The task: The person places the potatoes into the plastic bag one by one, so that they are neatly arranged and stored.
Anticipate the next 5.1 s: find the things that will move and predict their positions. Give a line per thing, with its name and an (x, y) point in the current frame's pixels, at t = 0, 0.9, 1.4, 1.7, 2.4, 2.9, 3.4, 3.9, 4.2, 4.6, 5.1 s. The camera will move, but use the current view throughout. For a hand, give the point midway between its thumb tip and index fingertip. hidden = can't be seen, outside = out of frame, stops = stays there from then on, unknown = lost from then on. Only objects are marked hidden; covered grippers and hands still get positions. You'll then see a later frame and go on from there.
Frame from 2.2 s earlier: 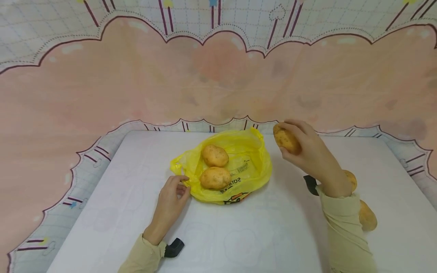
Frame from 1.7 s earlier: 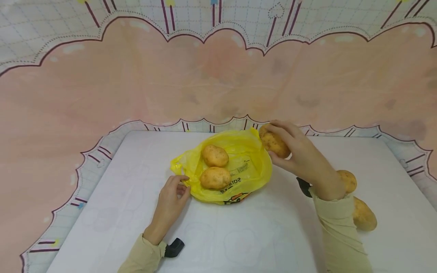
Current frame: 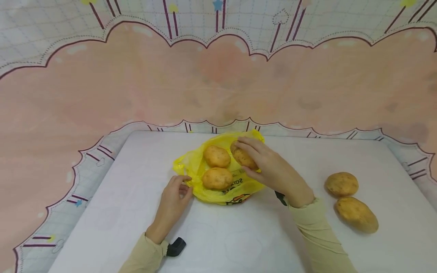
right hand: (234, 157) (232, 156) (232, 156) (232, 156) (230, 153) (229, 152) (230, 153) (231, 152) (234, 152) (238, 151) (250, 152)

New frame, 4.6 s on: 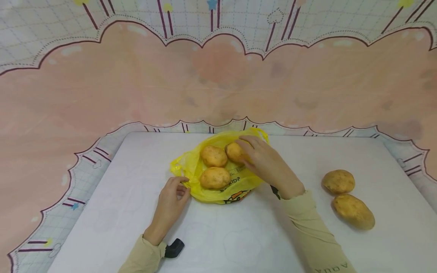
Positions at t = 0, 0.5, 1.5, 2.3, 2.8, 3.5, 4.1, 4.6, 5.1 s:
right hand: (234, 151) (247, 152) (270, 155) (289, 164) (300, 167) (323, 185) (331, 194) (333, 203) (334, 206)

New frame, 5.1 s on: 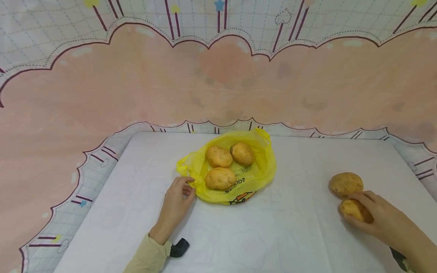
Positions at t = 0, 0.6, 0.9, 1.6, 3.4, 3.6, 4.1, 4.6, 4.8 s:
long yellow potato: (359, 214) (359, 213) (355, 211) (344, 208) (297, 186) (291, 187) (279, 185) (268, 180) (262, 177)
right hand: (341, 209) (341, 208) (338, 206) (328, 203) (282, 185) (277, 186) (266, 185) (255, 181) (250, 176)

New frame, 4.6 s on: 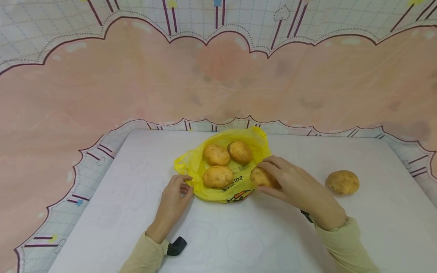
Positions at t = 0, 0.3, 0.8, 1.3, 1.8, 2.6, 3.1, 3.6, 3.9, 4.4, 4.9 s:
long yellow potato: (266, 178) (261, 175) (252, 168) (244, 164) (239, 160) (239, 166) (243, 168) stops
right hand: (253, 179) (248, 175) (241, 167) (235, 163) (229, 161) (231, 166) (233, 169) stops

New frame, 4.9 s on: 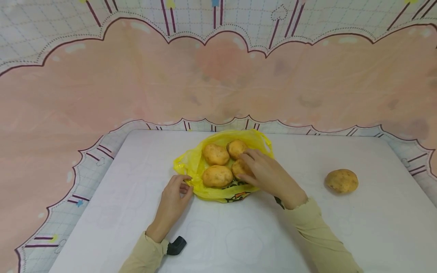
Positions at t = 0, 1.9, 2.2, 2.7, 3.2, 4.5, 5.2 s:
right hand: (234, 167) (268, 172) (276, 171) (290, 171) (302, 174) (325, 181) (327, 182)

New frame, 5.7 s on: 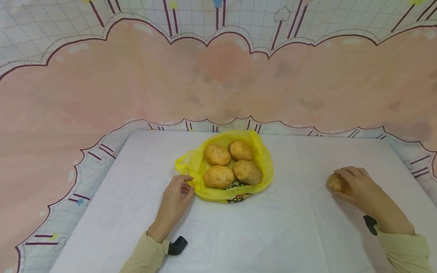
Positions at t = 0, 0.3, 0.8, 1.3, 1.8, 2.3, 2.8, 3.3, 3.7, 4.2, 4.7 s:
spotted round yellow potato: (341, 183) (342, 184) (338, 182) (328, 179) (320, 172) (312, 166) (301, 161) (291, 157) (285, 155) (280, 153) (273, 151)
right hand: (330, 184) (331, 184) (327, 183) (317, 180) (309, 173) (300, 168) (290, 162) (280, 159) (274, 158) (269, 156) (262, 154)

